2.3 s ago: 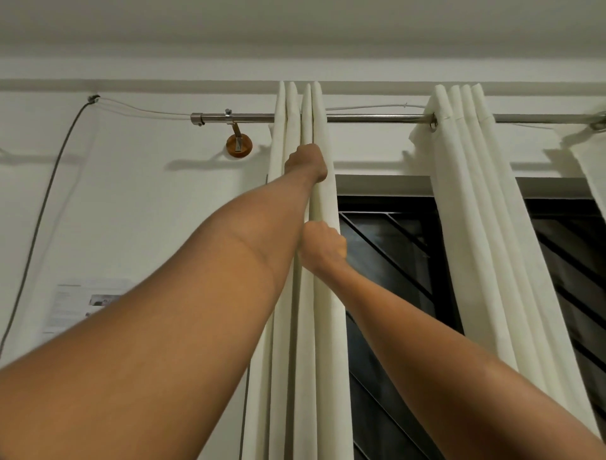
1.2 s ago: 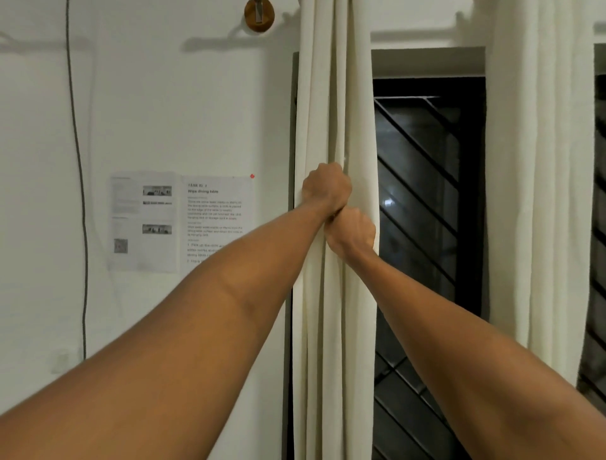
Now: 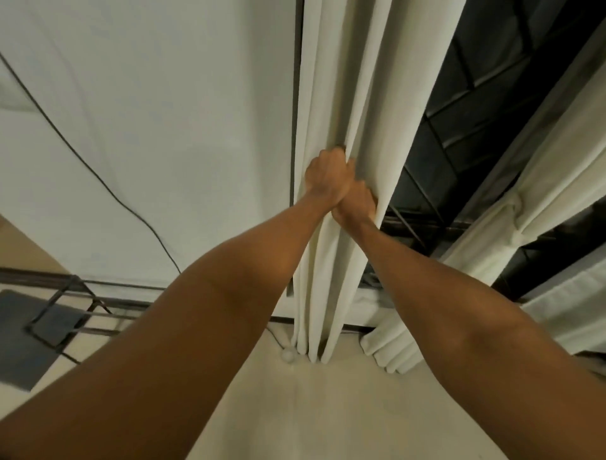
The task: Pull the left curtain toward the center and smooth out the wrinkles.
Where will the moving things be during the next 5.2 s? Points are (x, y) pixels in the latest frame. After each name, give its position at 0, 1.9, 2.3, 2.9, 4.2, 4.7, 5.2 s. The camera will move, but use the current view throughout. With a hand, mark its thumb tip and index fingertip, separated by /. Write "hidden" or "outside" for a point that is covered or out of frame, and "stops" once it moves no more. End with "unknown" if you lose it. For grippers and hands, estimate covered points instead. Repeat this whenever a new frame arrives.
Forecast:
cream pleated curtain: (355, 133) hidden (332, 303) (365, 92) outside outside outside

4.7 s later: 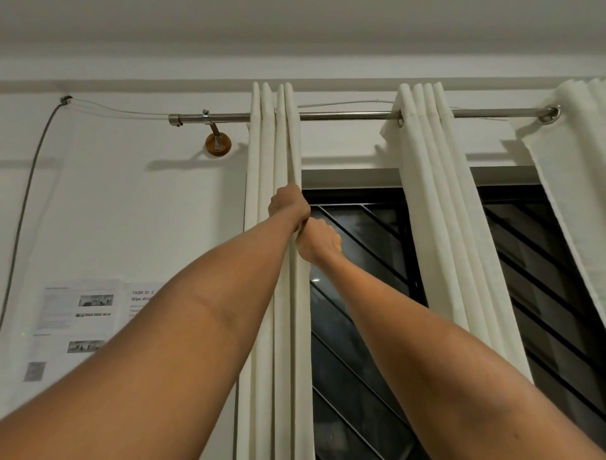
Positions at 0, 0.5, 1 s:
cream pleated curtain: (282, 304) (278, 309) (278, 357)
left hand: (296, 206)/(296, 205) (290, 207)/(291, 213) (299, 239)/(300, 243)
right hand: (309, 236)/(303, 238) (298, 245)/(300, 248) (297, 279)/(300, 282)

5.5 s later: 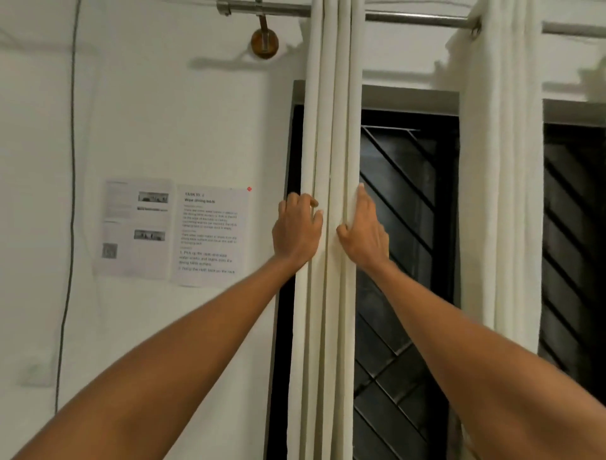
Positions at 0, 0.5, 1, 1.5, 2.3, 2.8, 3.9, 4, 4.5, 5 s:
cream pleated curtain: (328, 256) (330, 215) (328, 241) (328, 243) (331, 239) (326, 259) (322, 284) (322, 284) (315, 341) (312, 360)
left hand: (320, 210)/(316, 207) (324, 151)/(321, 137) (319, 189)/(322, 185) (330, 200)/(332, 200) (330, 243)/(306, 242) (326, 256)/(316, 263) (330, 301)/(318, 307) (332, 303)/(320, 308) (322, 383)/(309, 370) (322, 439)/(302, 416)
right hand: (344, 225)/(365, 185) (352, 174)/(337, 139) (325, 204)/(336, 195) (343, 232)/(343, 218) (327, 268)/(356, 251) (324, 268)/(339, 258) (330, 374)/(326, 346) (329, 385)/(323, 352) outside/(313, 413) outside

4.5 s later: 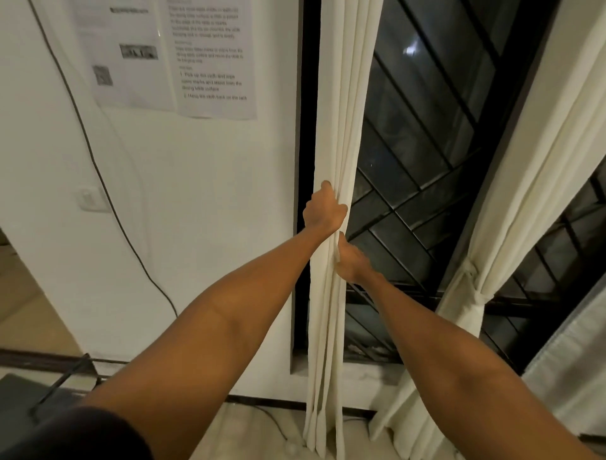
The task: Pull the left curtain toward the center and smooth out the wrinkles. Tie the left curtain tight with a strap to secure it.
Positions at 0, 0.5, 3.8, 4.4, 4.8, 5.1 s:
cream pleated curtain: (338, 171) (334, 191) (343, 152) (335, 171) stops
cream fabric tie strap: hidden hidden (309, 320) (295, 348) (341, 327) (326, 293)
left hand: (343, 208)/(331, 197) (340, 250)/(324, 234) (316, 266)/(316, 269) (321, 309)/(316, 285) (339, 268)/(328, 273) (326, 267)/(324, 271)
right hand: (331, 267)/(334, 233) (321, 278)/(323, 280) (345, 239)/(337, 242) (332, 274)/(332, 269) (326, 279)/(323, 274) (316, 292)/(320, 287)

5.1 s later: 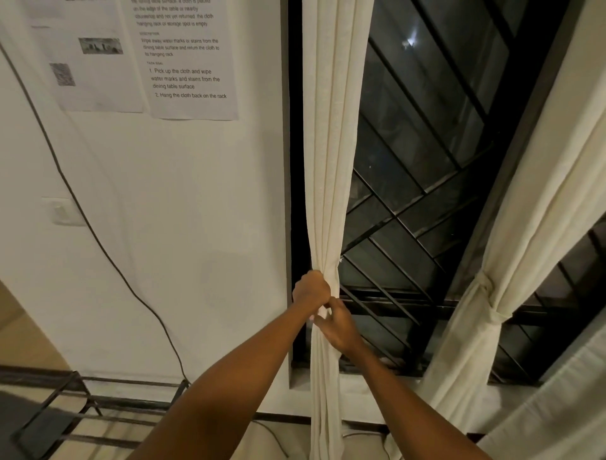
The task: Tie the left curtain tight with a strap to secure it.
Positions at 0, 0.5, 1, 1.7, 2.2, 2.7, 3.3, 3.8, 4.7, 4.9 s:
cream pleated curtain: (329, 171) (331, 167) (335, 157) (341, 132) (342, 138) (337, 137) (336, 128) (337, 131) (320, 172) (316, 197)
cream fabric tie strap: (322, 313) (348, 316) (339, 278) (323, 302) (326, 305) (332, 309) (330, 308) (329, 298) stops
left hand: (321, 284)/(319, 287) (322, 290)/(313, 268) (328, 306)/(328, 290) (317, 274)/(321, 273) (313, 288)/(316, 286) (322, 279)/(324, 282) (321, 295)/(325, 295) (314, 271)/(324, 275) (322, 314)/(323, 317) (334, 346)/(335, 355)
right hand: (310, 313)/(315, 306) (370, 323)/(365, 317) (343, 263)/(350, 268) (312, 257)/(315, 257) (326, 265)/(323, 258) (335, 255)/(334, 259) (330, 273)/(328, 273) (354, 246)/(336, 255) (364, 301)/(358, 306) (368, 333)/(358, 336)

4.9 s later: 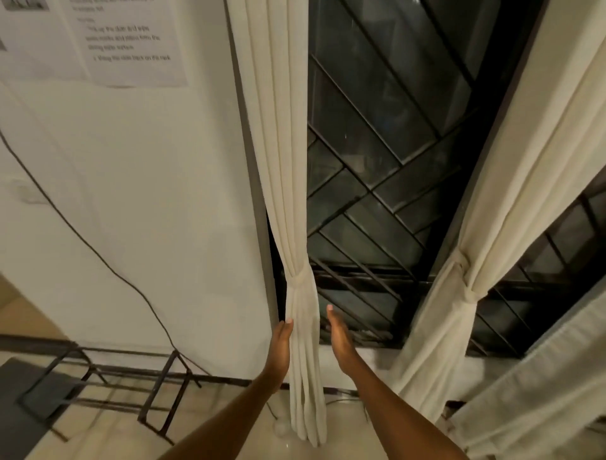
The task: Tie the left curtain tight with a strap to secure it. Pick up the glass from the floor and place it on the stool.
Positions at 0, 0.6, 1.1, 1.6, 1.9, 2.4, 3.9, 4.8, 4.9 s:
cream pleated curtain: (282, 171) (291, 228) (388, 388) (388, 388) (388, 388) (388, 388) (388, 388) hidden hidden
clear drinking glass: (282, 428) (282, 428) (282, 428) (282, 428) (282, 428) (283, 427) (488, 399) outside outside
left hand: (298, 325)/(302, 334) (304, 402)/(295, 381) (251, 427)/(240, 393) (271, 446)/(260, 422) (280, 449)/(276, 418) (284, 442)/(281, 420) (497, 429)/(500, 387) outside outside
right hand: (332, 313)/(324, 315) (327, 386)/(345, 381) (276, 423)/(293, 409) (272, 443)/(285, 427) (285, 447)/(291, 427) (281, 438)/(286, 425) (471, 415)/(476, 381) outside outside

